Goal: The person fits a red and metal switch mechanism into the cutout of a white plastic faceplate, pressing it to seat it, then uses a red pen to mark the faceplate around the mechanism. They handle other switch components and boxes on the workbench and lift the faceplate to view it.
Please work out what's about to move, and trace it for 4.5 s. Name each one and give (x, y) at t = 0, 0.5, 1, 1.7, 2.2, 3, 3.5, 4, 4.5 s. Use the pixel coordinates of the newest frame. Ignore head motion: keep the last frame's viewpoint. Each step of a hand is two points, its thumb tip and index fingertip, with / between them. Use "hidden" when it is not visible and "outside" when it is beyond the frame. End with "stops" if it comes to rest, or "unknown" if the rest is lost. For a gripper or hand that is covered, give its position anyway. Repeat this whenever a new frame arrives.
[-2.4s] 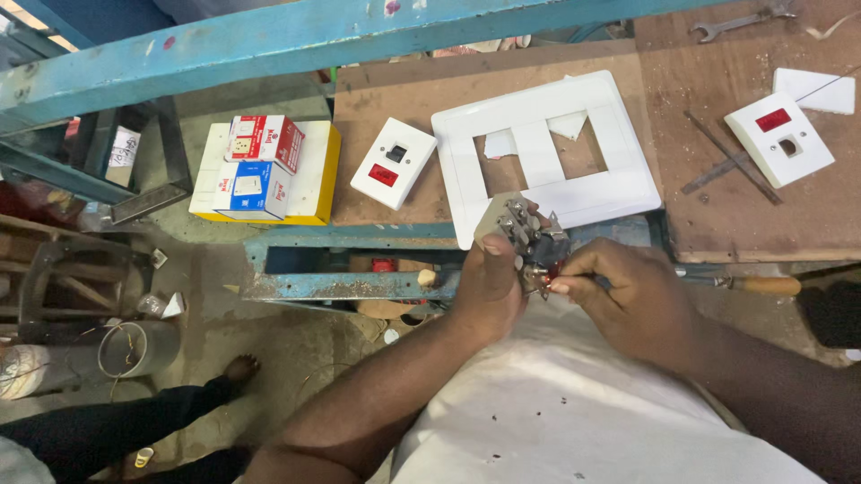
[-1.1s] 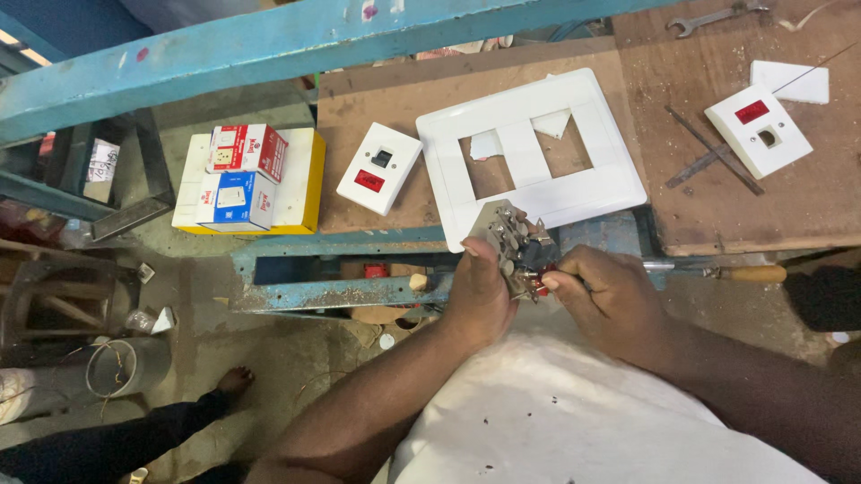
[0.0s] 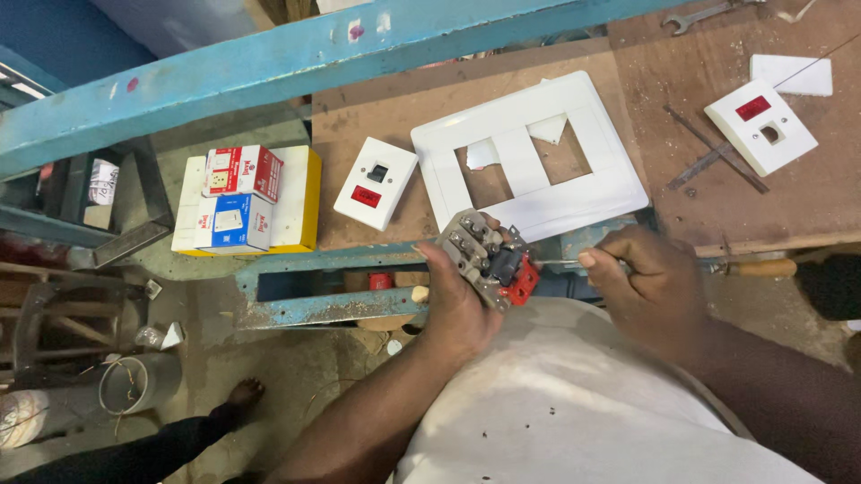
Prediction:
red and metal switch mechanism: (488, 259) (498, 258) (499, 261) (511, 262) (509, 257) (444, 229) (431, 246) (430, 262) (429, 269)
small thin metal tool: (570, 262) (559, 273) (559, 277) (562, 266) (556, 263) (630, 173) hidden hidden hidden
left hand: (418, 248)/(492, 231) (413, 249)/(492, 233) (405, 254)/(491, 236) (444, 271)/(503, 233) (455, 270)/(503, 230) (379, 201)/(464, 191) (377, 201)/(470, 202) (369, 211)/(476, 210) (366, 215)/(470, 218)
right hand: (585, 256)/(599, 267) (564, 280)/(592, 287) (544, 295)/(580, 300) (528, 293)/(561, 290) (533, 290)/(556, 280) (657, 180)/(667, 191) (677, 154)/(691, 166) (646, 155)/(653, 149) (631, 174)/(638, 175)

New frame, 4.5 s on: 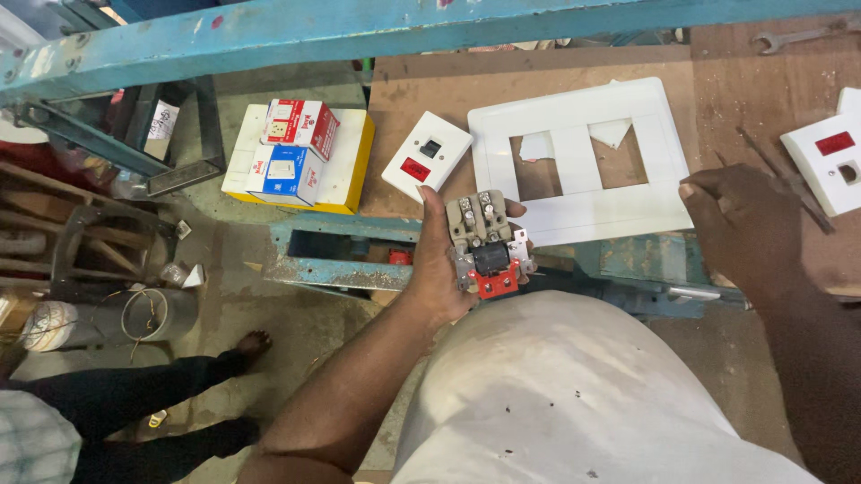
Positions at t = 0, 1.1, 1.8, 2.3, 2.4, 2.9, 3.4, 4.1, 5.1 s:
red and metal switch mechanism: (487, 245) (530, 278) (734, 136) (741, 126) stops
large white faceplate with two cutouts: (579, 161) (579, 161) (577, 166) (585, 187) (591, 216) (585, 244) (585, 244) (606, 244) (619, 237)
left hand: (416, 188)/(517, 208) (475, 222)/(534, 235) (486, 230)/(494, 233) (485, 255)/(502, 256) (473, 278)/(491, 284) (466, 328)/(478, 324) (468, 328)/(478, 319) (521, 199)/(447, 124) (509, 284)/(483, 214)
right hand: (686, 192)/(693, 195) (540, 331)/(519, 258) (690, 164)/(729, 109) (702, 179)/(750, 114) (707, 188)/(754, 118) (715, 206)/(765, 134) (722, 223)/(749, 155) (730, 246)/(722, 191) (728, 243)/(730, 187)

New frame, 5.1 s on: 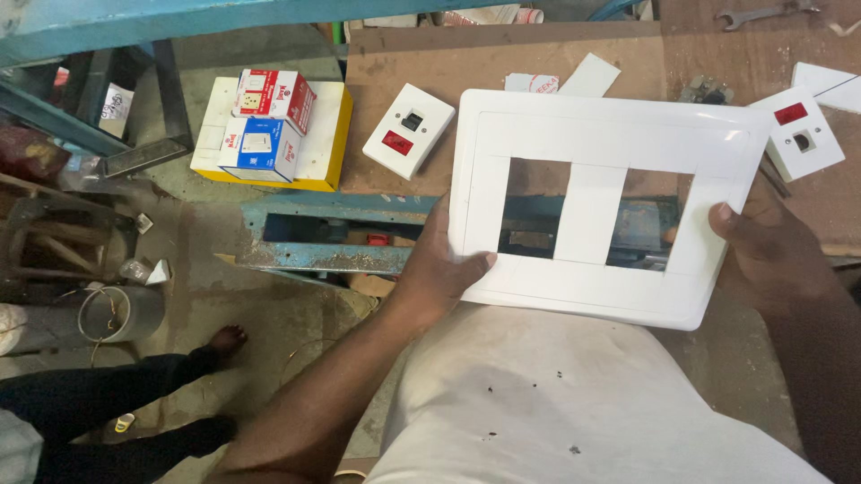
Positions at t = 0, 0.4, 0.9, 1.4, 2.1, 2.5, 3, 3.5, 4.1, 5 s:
large white faceplate with two cutouts: (596, 210) (600, 214) (595, 214) (601, 216) (577, 213) (570, 209) (540, 205) (549, 208) (545, 205) (557, 202)
left hand: (492, 257)/(465, 190) (494, 258)/(473, 201) (478, 168)/(473, 156) (473, 204)/(479, 192) (624, 232)/(596, 121) (548, 309)/(589, 257) (602, 325)/(649, 265) (537, 304)/(570, 252) (561, 264)/(555, 198) (588, 268)/(548, 153)
right hand: (697, 210)/(697, 160) (699, 214)/(702, 165) (696, 221)/(702, 142) (709, 220)/(713, 147) (694, 204)/(672, 158) (700, 189)/(665, 179) (680, 174)/(637, 164) (682, 179)/(646, 161) (676, 171)/(647, 160) (691, 182)/(657, 166)

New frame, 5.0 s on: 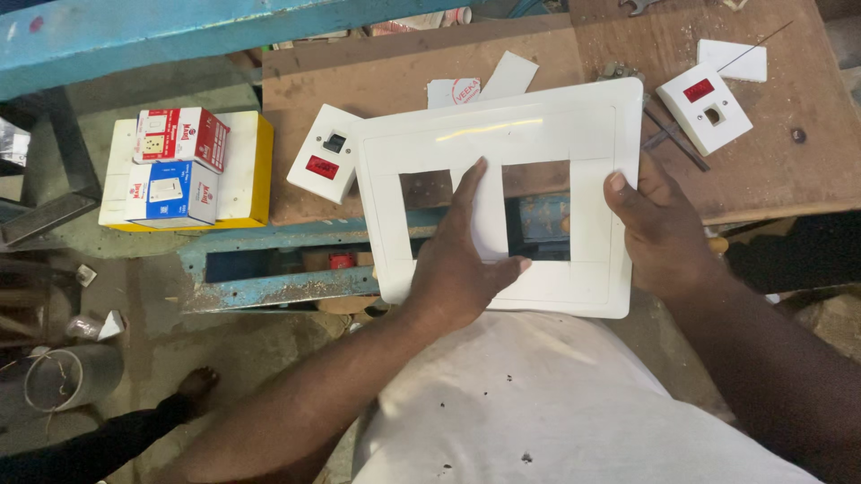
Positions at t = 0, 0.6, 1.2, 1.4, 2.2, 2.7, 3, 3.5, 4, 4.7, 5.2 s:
large white faceplate with two cutouts: (495, 203) (500, 200) (507, 200) (507, 199) (504, 194) (508, 169) (500, 177) (538, 209) (488, 253) (459, 296) (463, 267)
left hand: (530, 267)/(475, 157) (560, 271)/(476, 155) (563, 268)/(478, 159) (554, 261)/(485, 152) (553, 251)/(507, 159) (488, 276)/(549, 241) (521, 290)/(572, 237) (420, 269)/(379, 209) (408, 291)/(410, 271) (385, 337)/(385, 313) (385, 294)/(395, 277)
right hand: (611, 172)/(583, 157) (610, 176)/(594, 149) (611, 176)/(597, 147) (611, 171)/(600, 150) (617, 154)/(595, 130) (641, 129)/(594, 121) (624, 135)/(589, 133) (681, 174)/(622, 166) (591, 267)/(591, 227) (538, 299)/(548, 250) (539, 276)/(550, 231)

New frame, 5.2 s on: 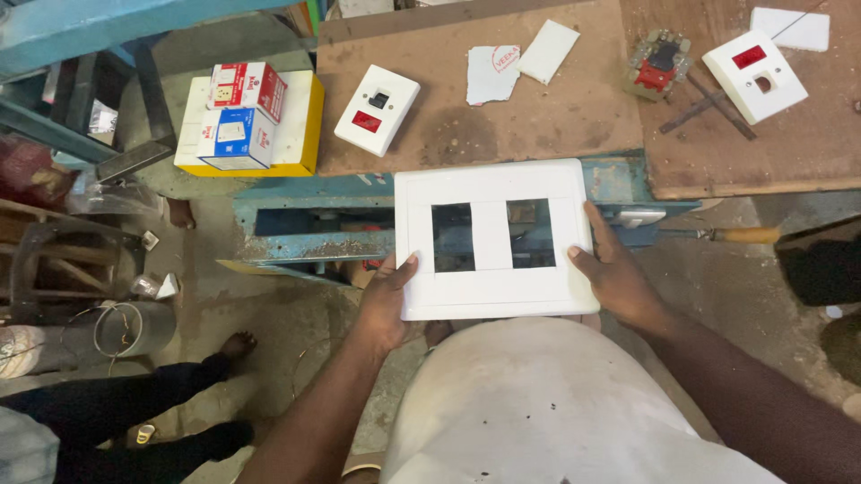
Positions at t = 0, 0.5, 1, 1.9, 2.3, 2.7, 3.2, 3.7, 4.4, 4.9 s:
red and metal switch mechanism: (658, 65) (658, 65) (658, 65) (652, 68) (548, 188) (521, 223) (524, 226) stops
large white faceplate with two cutouts: (494, 238) (536, 239) (549, 241) (555, 235) (558, 238) (560, 233) stops
left hand: (417, 257)/(427, 244) (460, 252)/(470, 238) (475, 252)/(483, 245) (480, 275)/(491, 253) (487, 270)/(494, 252) (486, 238)/(495, 224) (491, 231)/(506, 214) (487, 232)/(503, 215) (514, 235)/(513, 208) (514, 234)/(512, 210)
right hand: (570, 250)/(584, 207) (623, 244)/(636, 212) (638, 245)/(651, 214) (651, 62)/(658, 52) (570, 189)/(573, 175) (533, 231)/(536, 218) (542, 233)/(544, 218) (543, 230)/(543, 213) (532, 255)/(536, 221) (536, 268)/(517, 196)

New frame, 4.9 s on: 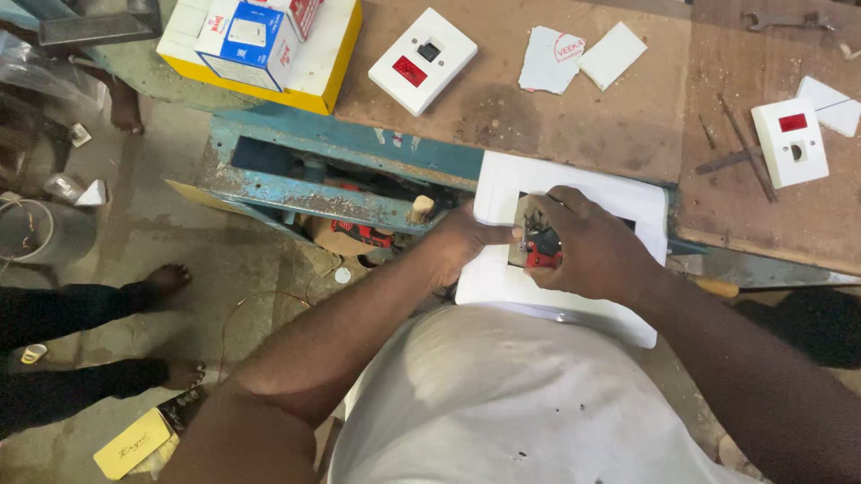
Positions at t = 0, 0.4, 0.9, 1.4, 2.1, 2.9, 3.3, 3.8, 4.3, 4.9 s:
left hand: (520, 235)/(519, 210) (525, 236)/(525, 210) (524, 233)/(522, 211) (515, 224)/(520, 218) (520, 221)/(526, 221) (514, 236)/(525, 228) (521, 256)/(522, 232) (528, 261)/(530, 229) (520, 250)/(524, 236) (512, 219)/(527, 212)
right hand: (535, 275)/(535, 197) (537, 273)/(540, 200) (540, 276)/(538, 202) (550, 274)/(537, 202) (552, 274)/(534, 199) (546, 278)/(541, 202) (541, 277)/(543, 205) (542, 284)/(545, 211) (542, 279)/(543, 207) (548, 277)/(543, 203)

